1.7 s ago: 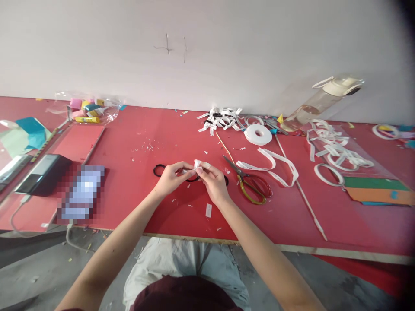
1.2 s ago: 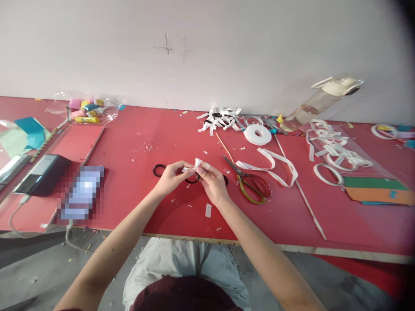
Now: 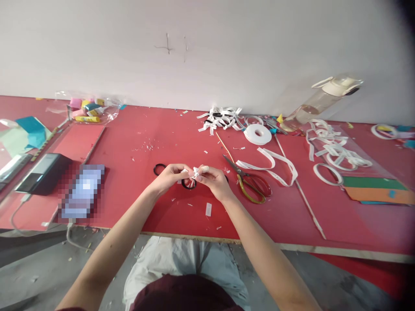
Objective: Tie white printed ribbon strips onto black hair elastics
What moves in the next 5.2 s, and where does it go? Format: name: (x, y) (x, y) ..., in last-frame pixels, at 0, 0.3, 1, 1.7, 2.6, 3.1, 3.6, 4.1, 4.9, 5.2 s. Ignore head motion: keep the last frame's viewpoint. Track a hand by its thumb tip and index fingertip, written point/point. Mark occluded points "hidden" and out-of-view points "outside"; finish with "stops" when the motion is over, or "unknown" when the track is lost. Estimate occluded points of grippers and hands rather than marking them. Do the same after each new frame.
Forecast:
black hair elastic with white ribbon bow: (193, 176) (192, 176) (195, 172) (196, 172) (198, 169) (196, 164) (196, 166) (197, 168) (192, 162) (197, 164)
left hand: (193, 175)/(192, 177) (192, 176)/(192, 178) (190, 167)/(192, 172) (195, 173)/(192, 181) (192, 165)/(185, 169) (190, 163)/(189, 172) (193, 169)/(192, 172) (197, 171)/(196, 176) (189, 161)/(186, 167) (192, 164)/(187, 170)
right hand: (195, 177)/(196, 178) (196, 178)/(197, 180) (198, 173)/(200, 172) (202, 166)/(199, 164) (207, 165)/(206, 165) (202, 167)/(202, 166) (200, 169)/(200, 166) (199, 169)/(199, 171) (204, 164)/(205, 165) (190, 173)/(193, 174)

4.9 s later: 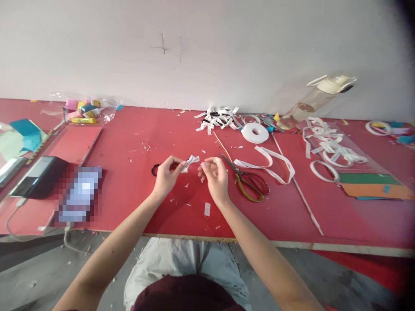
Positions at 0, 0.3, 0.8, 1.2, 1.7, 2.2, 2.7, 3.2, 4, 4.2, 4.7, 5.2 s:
left hand: (186, 161)/(184, 167) (190, 164)/(185, 170) (187, 161)/(182, 168) (188, 162)/(184, 168) (191, 165)/(188, 170) (190, 163)/(187, 170) (183, 161)/(183, 167) (184, 161)/(184, 163) (189, 164)/(187, 167) (188, 168)/(192, 168) (188, 171)/(188, 170) (191, 173)/(189, 175)
right hand: (202, 164)/(203, 165) (188, 173)/(191, 174) (187, 176)/(188, 177) (190, 173)/(190, 176) (194, 170)/(194, 177) (190, 174)/(192, 183) (192, 173)/(193, 178) (191, 175)/(194, 179) (190, 173)/(190, 171) (191, 171)/(191, 171) (192, 174)/(191, 172) (194, 173)/(194, 172)

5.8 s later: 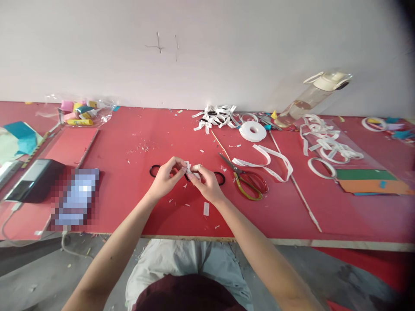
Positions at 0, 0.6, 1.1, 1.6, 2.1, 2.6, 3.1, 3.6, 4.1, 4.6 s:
black hair elastic with white ribbon bow: (187, 169) (185, 173) (187, 178) (187, 178) (189, 180) (196, 171) stops
left hand: (186, 168)/(185, 168) (185, 166)/(183, 166) (187, 167)/(185, 167) (189, 168)/(187, 169) (191, 168)/(188, 169) (194, 176)/(190, 178) (190, 169)/(188, 171) (191, 170)/(191, 174) (192, 173)/(191, 177) (192, 173)/(191, 177)
right hand: (189, 174)/(189, 174) (190, 178)/(192, 178) (188, 184)/(192, 193) (194, 176)/(193, 173) (195, 172)/(194, 175) (204, 167)/(204, 170) (201, 169)/(201, 170) (196, 172)/(198, 169) (196, 174)/(200, 175) (198, 174)/(200, 173)

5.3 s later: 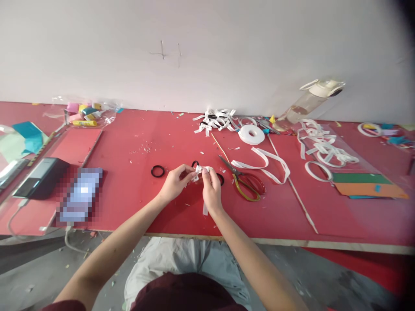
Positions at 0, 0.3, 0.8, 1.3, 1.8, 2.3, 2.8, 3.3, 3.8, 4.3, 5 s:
black hair elastic with white ribbon bow: (197, 171) (199, 175) (199, 172) (196, 176) (194, 178) (194, 180) (191, 182) (193, 181) (198, 176) (200, 178) (195, 176)
left hand: (197, 173)/(195, 175) (200, 181)/(199, 181) (198, 173)/(194, 178) (194, 173)/(191, 179) (193, 173)/(190, 180) (191, 172)/(192, 177) (191, 172)/(191, 181) (192, 173)/(192, 180) (200, 176)/(191, 189) (204, 181)/(196, 190) (194, 173)/(189, 185)
right hand: (204, 170)/(199, 174) (206, 171)/(199, 174) (203, 172)/(196, 171) (200, 171)/(193, 175) (200, 172)/(193, 174) (199, 174)/(193, 175) (196, 175)/(190, 175) (199, 174)/(192, 177) (204, 174)/(197, 175) (207, 173)/(199, 176) (197, 176)/(191, 175)

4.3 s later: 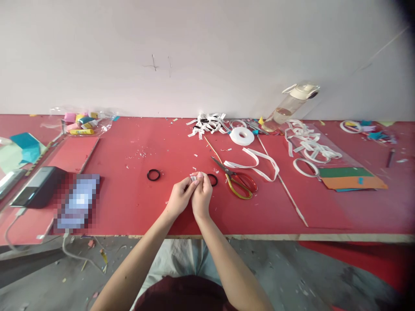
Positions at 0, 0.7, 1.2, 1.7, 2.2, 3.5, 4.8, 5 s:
black hair elastic with white ribbon bow: (194, 179) (189, 177) (186, 178) (189, 177) (184, 181) (187, 184) (177, 180) (174, 180)
left hand: (197, 181)/(191, 191) (188, 175)/(184, 186) (185, 174)/(180, 186) (190, 176)/(189, 183) (185, 175)/(182, 184) (187, 176)/(184, 184) (173, 170)/(174, 178) (172, 170)/(171, 179)
right hand: (201, 174)/(193, 178) (191, 177)/(186, 177) (189, 178)/(184, 174) (192, 177)/(186, 175) (187, 178)/(181, 173) (193, 177)/(185, 177) (183, 182)/(179, 181) (175, 187)/(173, 183)

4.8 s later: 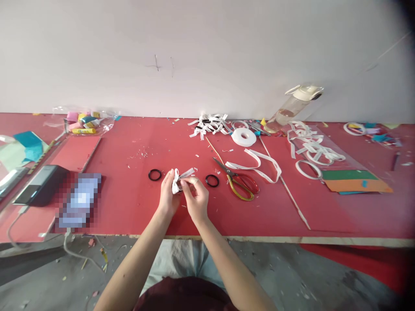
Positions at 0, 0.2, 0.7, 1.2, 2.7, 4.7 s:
black hair elastic with white ribbon bow: (178, 181) (175, 180) (177, 179) (183, 181) (190, 187) (185, 186)
left hand: (175, 170)/(175, 178) (173, 170)/(172, 179) (175, 170)/(174, 178) (180, 170)/(177, 179) (190, 177)/(185, 186) (184, 174)/(179, 183)
right hand: (184, 182)/(180, 181) (177, 187)/(175, 183) (180, 186)/(178, 186) (185, 190)/(180, 184) (192, 189)/(188, 194) (222, 158)/(214, 147)

